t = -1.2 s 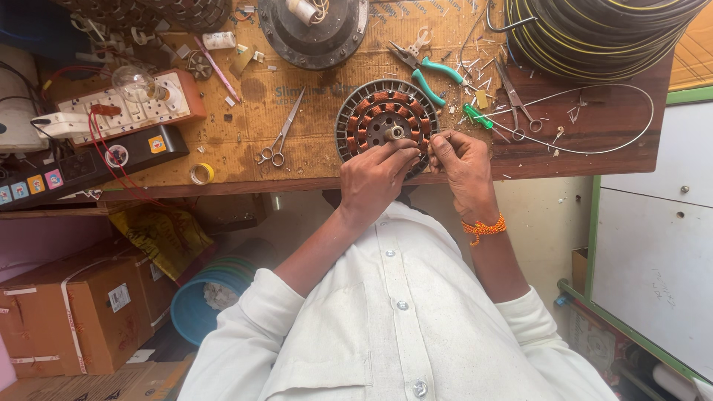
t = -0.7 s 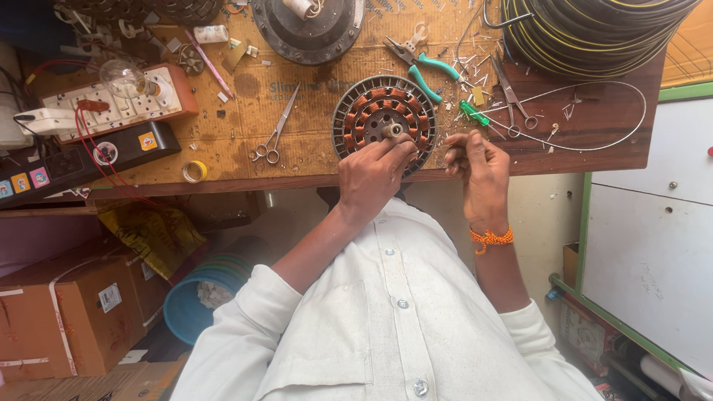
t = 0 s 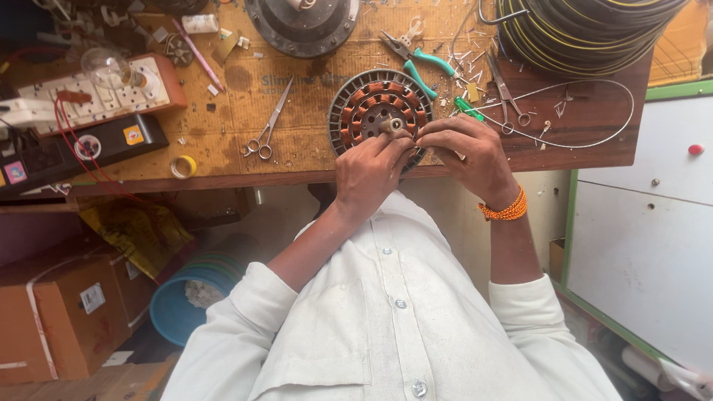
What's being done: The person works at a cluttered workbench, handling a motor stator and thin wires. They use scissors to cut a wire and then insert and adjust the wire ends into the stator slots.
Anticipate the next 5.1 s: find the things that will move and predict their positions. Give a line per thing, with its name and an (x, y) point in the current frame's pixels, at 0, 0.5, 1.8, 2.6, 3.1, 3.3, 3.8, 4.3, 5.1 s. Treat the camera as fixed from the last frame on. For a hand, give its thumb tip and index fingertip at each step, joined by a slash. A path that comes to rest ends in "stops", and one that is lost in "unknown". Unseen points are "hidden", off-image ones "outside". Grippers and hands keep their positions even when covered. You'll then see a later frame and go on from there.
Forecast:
thin copper wire: (417, 145) (416, 144) (427, 136) (432, 145) (423, 145) (425, 148) (430, 143) (428, 151) (427, 152)
right hand: (428, 149)/(422, 140) (418, 151)/(422, 142) (432, 144)/(435, 128) (457, 133)/(442, 145) (423, 152)/(422, 143) (425, 148)/(428, 145) (435, 143)/(441, 126) (435, 149)/(432, 148) (429, 150)/(432, 147)

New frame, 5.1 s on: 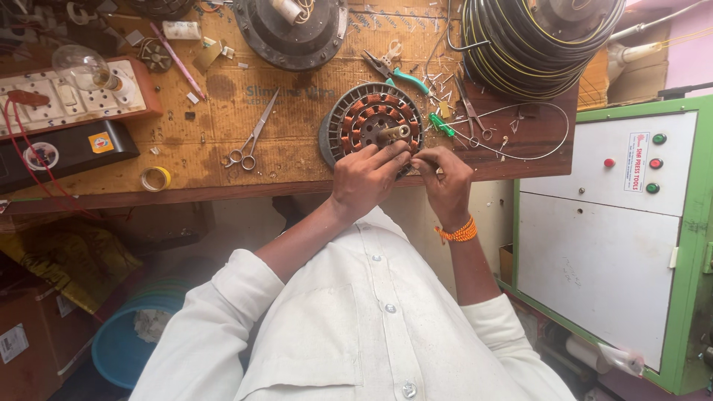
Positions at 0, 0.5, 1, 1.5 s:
right hand: (413, 160)/(416, 157) (428, 155)/(438, 143) (418, 159)/(414, 163) (426, 164)/(430, 152)

